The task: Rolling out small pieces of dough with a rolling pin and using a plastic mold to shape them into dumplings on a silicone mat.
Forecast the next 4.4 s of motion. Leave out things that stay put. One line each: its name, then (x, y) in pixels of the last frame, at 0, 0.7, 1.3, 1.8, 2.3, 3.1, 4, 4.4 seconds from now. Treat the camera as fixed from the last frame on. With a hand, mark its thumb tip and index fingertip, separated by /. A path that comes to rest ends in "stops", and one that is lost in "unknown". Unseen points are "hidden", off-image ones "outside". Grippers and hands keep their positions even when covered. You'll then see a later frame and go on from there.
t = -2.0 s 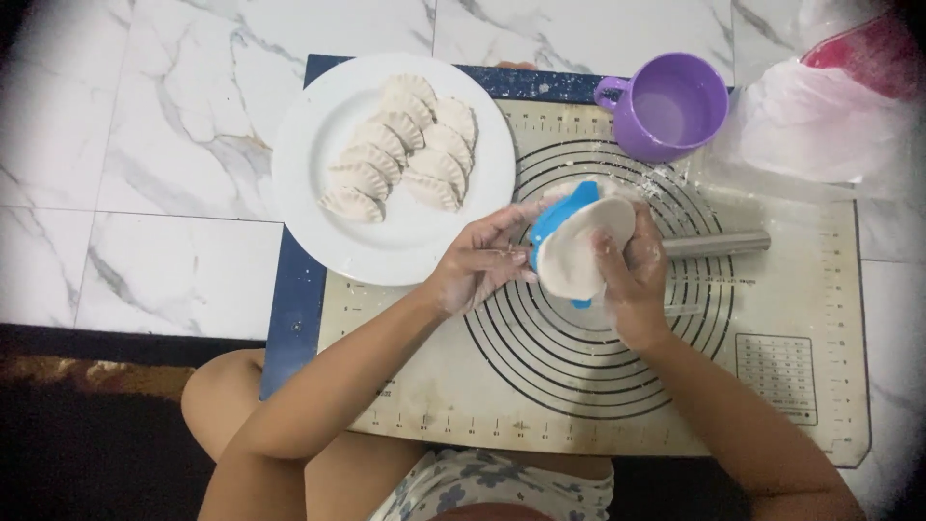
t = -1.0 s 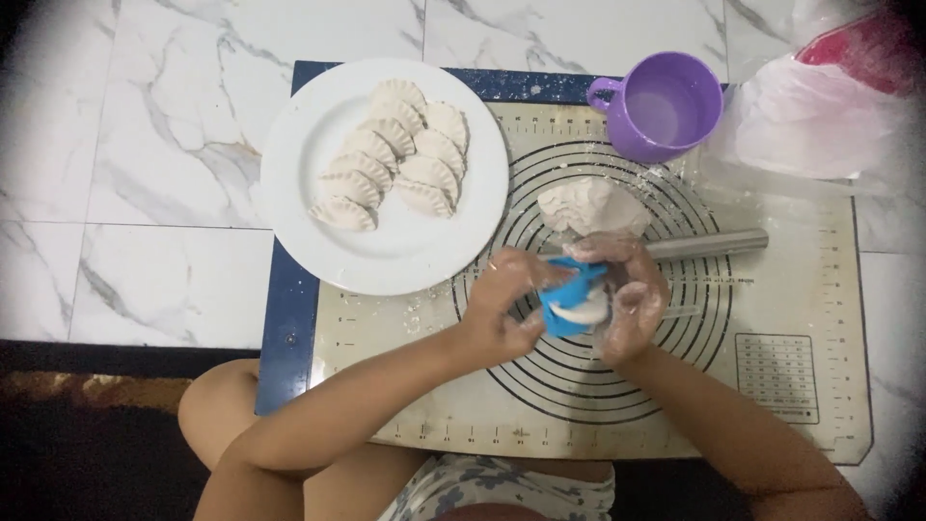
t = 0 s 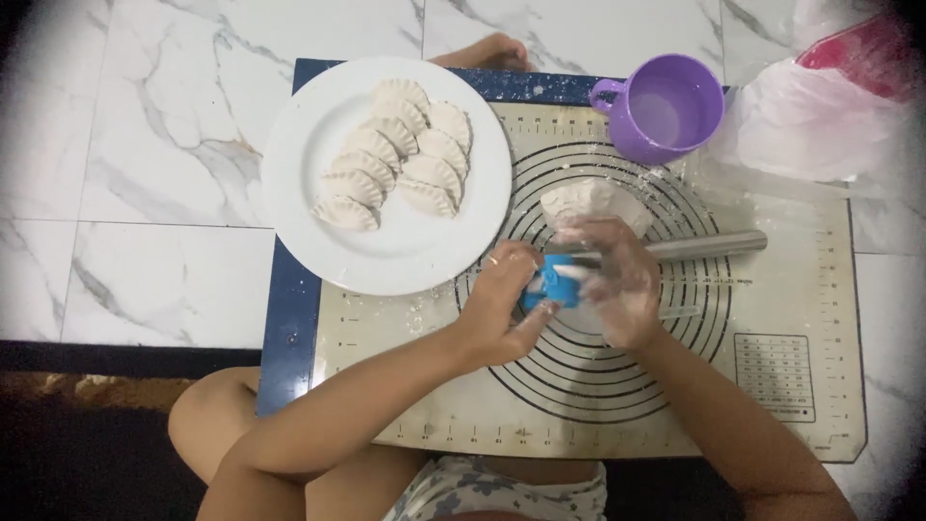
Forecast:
blue plastic dumpling mold: (556, 282) (473, 226) (536, 252) (551, 254) (586, 239) (566, 228) (556, 215) (476, 168)
dough wrapper dumpling: (570, 275) hidden hidden (548, 261) (571, 263) (563, 257) (562, 268) (559, 255)
left hand: (554, 296)/(547, 280) (432, 218)/(459, 207) (550, 261)/(535, 220) (548, 265)/(543, 222) (551, 259)/(557, 235) (536, 249)/(543, 243) (519, 235)/(523, 233) (466, 209)/(474, 209)
right hand: (590, 277)/(573, 243) (545, 278)/(554, 267) (567, 265)/(577, 257) (582, 254)/(598, 242) (632, 210)/(609, 228) (551, 269)/(578, 241) (548, 267)/(565, 253) (550, 277)/(557, 250)

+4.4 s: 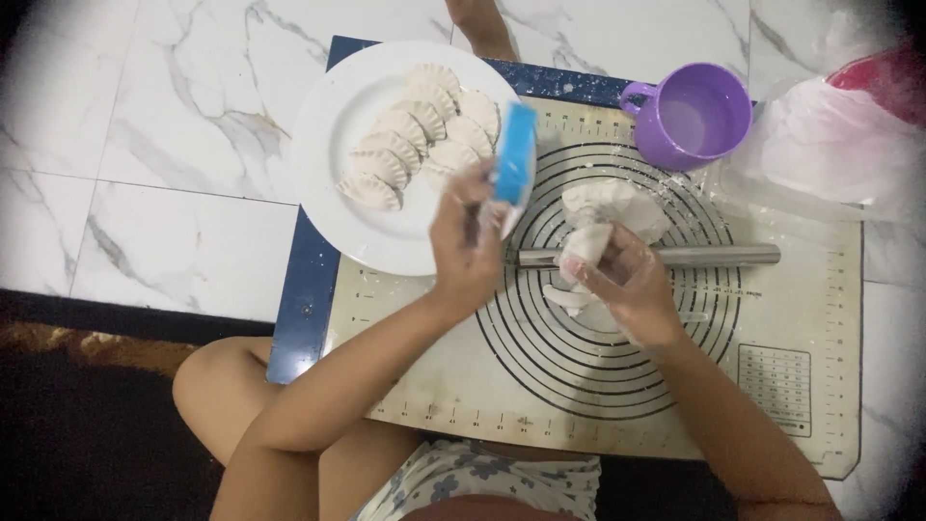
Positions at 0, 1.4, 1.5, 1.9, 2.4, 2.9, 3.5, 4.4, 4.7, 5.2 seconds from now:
blue plastic dumpling mold: (514, 155) (469, 180) (484, 197) (504, 212) (519, 227) (522, 221) (521, 225) (532, 237) (538, 246) (538, 246)
dough wrapper dumpling: (584, 249) (432, 191) stops
clear plastic knife: (693, 317) hidden hidden (633, 318) (600, 235) (579, 209) (579, 210) (582, 219) stops
left hand: (499, 195)/(508, 195) (444, 144)/(464, 101) (466, 165)/(500, 122) (456, 188)/(525, 164) (477, 190)/(513, 191) (482, 179)/(550, 167) (478, 186)/(550, 173) (505, 201)/(549, 179) (498, 215)/(546, 183) (506, 198)/(571, 206)
right hand: (570, 271)/(578, 246) (571, 277)/(583, 258) (600, 301)/(607, 293) (614, 343)/(620, 308) (621, 269)/(633, 277) (613, 229)/(597, 211) (618, 239)/(601, 219) (620, 239)/(602, 224) (606, 260)/(595, 233) (604, 247)/(592, 231)

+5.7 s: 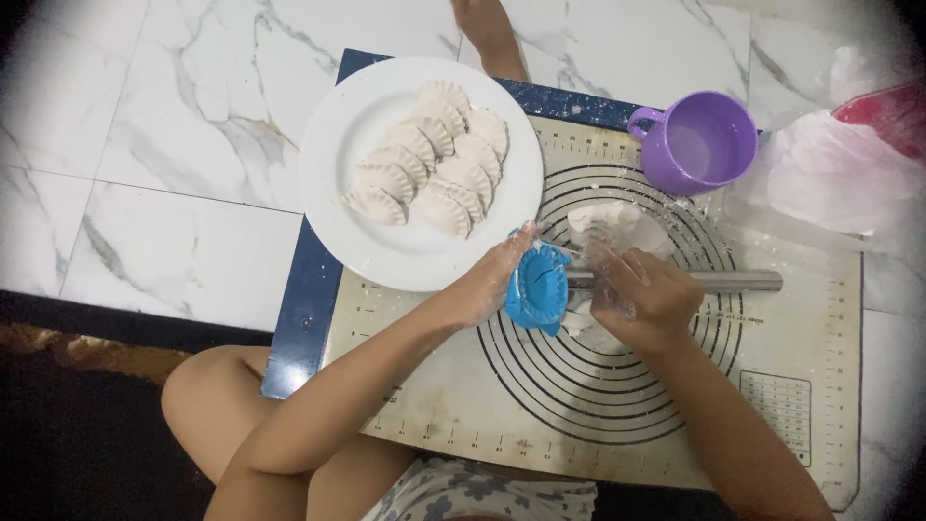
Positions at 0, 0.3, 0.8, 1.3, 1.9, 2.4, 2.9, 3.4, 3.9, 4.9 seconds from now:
blue plastic dumpling mold: (538, 287) (539, 303) (537, 334) (541, 360) (535, 284) (537, 270) (528, 252) (516, 237) (528, 242) (547, 249)
clear plastic knife: (573, 256) (572, 267) (562, 285) (555, 312) (578, 310) (578, 283) (656, 210) (674, 213) (692, 235) (692, 235)
large dough lump: (618, 227) (618, 227) (618, 227) (618, 227) (618, 227) (618, 227) (618, 227) (618, 227) (598, 233) (616, 240)
left hand: (535, 241)/(558, 223) (530, 238)/(545, 225) (541, 255)/(558, 291) (589, 284)/(594, 348) (549, 259)/(567, 240) (552, 291)/(568, 224) (542, 274)/(554, 212) (514, 223)/(512, 185) (518, 232)/(507, 197) (537, 240)/(518, 207)
right hand: (599, 275)/(594, 261) (596, 278)/(594, 268) (596, 280)/(590, 283) (589, 283)/(604, 315) (612, 312)/(622, 303) (596, 277)/(600, 283) (679, 216)/(690, 222) (693, 227)/(705, 230) (585, 255)/(587, 213) (644, 243)/(642, 213)

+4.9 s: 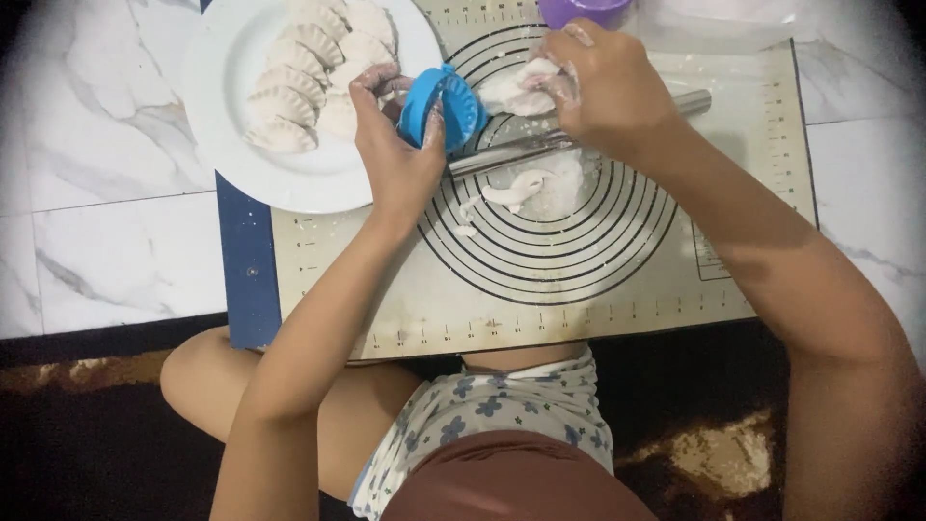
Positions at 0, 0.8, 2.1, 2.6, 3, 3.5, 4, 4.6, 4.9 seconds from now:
large dough lump: (521, 90) (503, 91) stops
small clump of dough scraps: (514, 190) (514, 190) (499, 192) (475, 203) (462, 224) (493, 192) (501, 188) (488, 194) (488, 192)
left hand: (431, 106)/(396, 73) (441, 108)/(417, 72) (455, 119)/(445, 76) (436, 104)/(420, 65) (434, 102)/(417, 64) (454, 126)/(456, 105) (491, 205)/(487, 169) (479, 197)/(476, 195) (493, 213)/(474, 191)
right hand: (548, 83)/(535, 49) (553, 111)/(529, 100) (522, 184)/(509, 176) (496, 199)/(471, 185) (471, 226)/(450, 211) (499, 187)/(495, 155) (501, 210)/(498, 173) (496, 190)/(491, 179) (499, 188)/(494, 177)

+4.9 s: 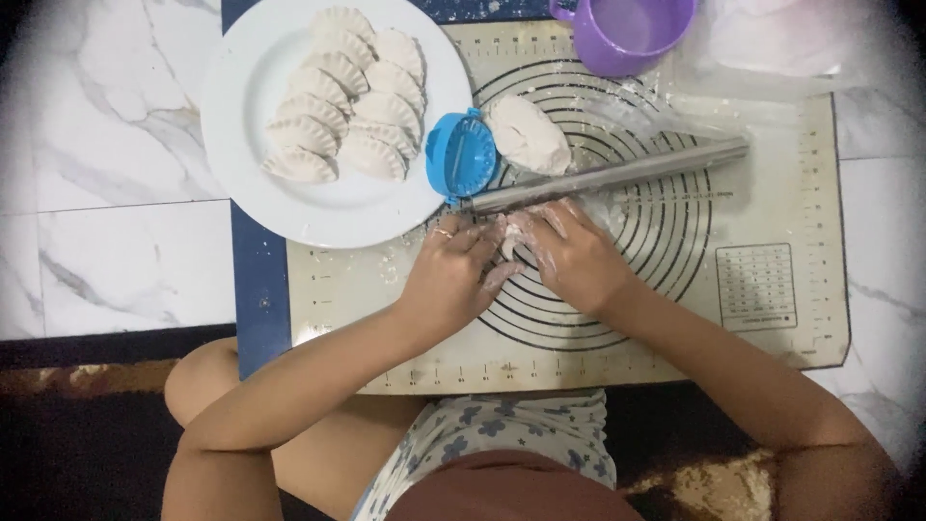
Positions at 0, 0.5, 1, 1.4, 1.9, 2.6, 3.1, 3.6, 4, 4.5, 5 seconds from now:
small clump of dough scraps: (514, 236) (513, 251) (492, 255) (500, 238) (528, 254) (524, 249) (523, 246) (522, 260) (516, 249) (510, 244) (520, 256)
left hand: (521, 263)/(501, 239) (484, 272)/(480, 232) (479, 287)/(465, 248) (505, 266)/(467, 225) (518, 281)/(514, 238) (503, 251)/(505, 241) (505, 242)/(503, 237) (505, 260)/(505, 220) (512, 275)/(503, 215) (519, 260)/(487, 224) (514, 276)/(493, 243)
right hand: (527, 235)/(522, 223) (530, 278)/(517, 228) (494, 272)/(487, 249) (516, 253)/(496, 231) (524, 278)/(530, 219) (526, 248)/(521, 237) (534, 254)/(529, 231) (538, 286)/(523, 235) (521, 266)/(516, 231) (516, 253)/(518, 232) (533, 284)/(530, 243)

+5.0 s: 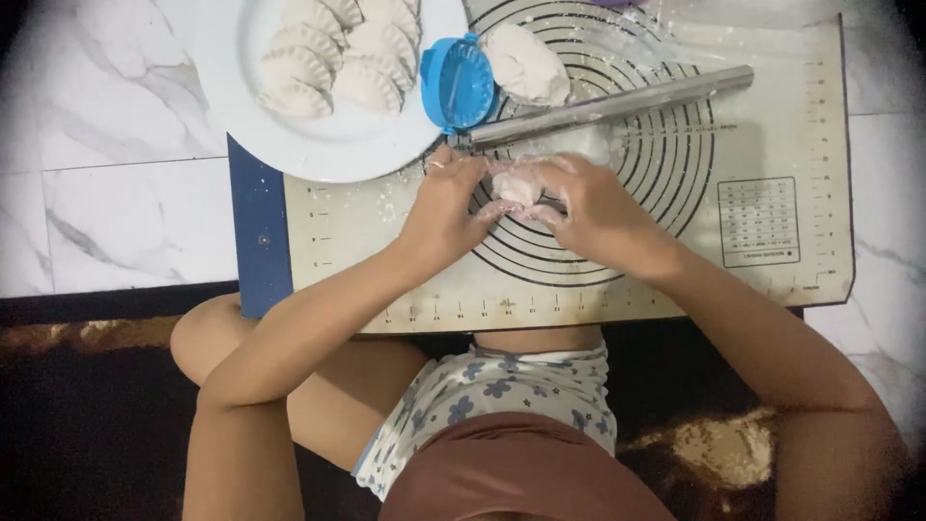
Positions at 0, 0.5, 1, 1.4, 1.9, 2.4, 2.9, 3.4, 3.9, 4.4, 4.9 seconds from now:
small clump of dough scraps: (517, 187) (516, 182) (510, 177) (519, 185) (507, 178) (500, 173) (521, 182) (511, 170) (517, 171) (506, 164) (526, 183)
left hand: (511, 209)/(490, 175) (498, 196)/(496, 183) (492, 184)/(491, 173) (501, 192)/(497, 174) (507, 190)/(479, 157) (505, 184)/(473, 158) (502, 197)/(495, 178) (497, 181)/(489, 173) (508, 191)/(490, 147) (511, 195)/(483, 157) (514, 202)/(502, 174)
right hand: (530, 214)/(526, 172) (525, 192)/(513, 170) (529, 189)/(518, 167) (538, 201)/(518, 158) (519, 189)/(511, 162) (524, 177)/(515, 169) (524, 203)/(519, 164) (524, 192)/(524, 165) (527, 196)/(514, 158) (523, 169)/(516, 155) (525, 202)/(523, 163)

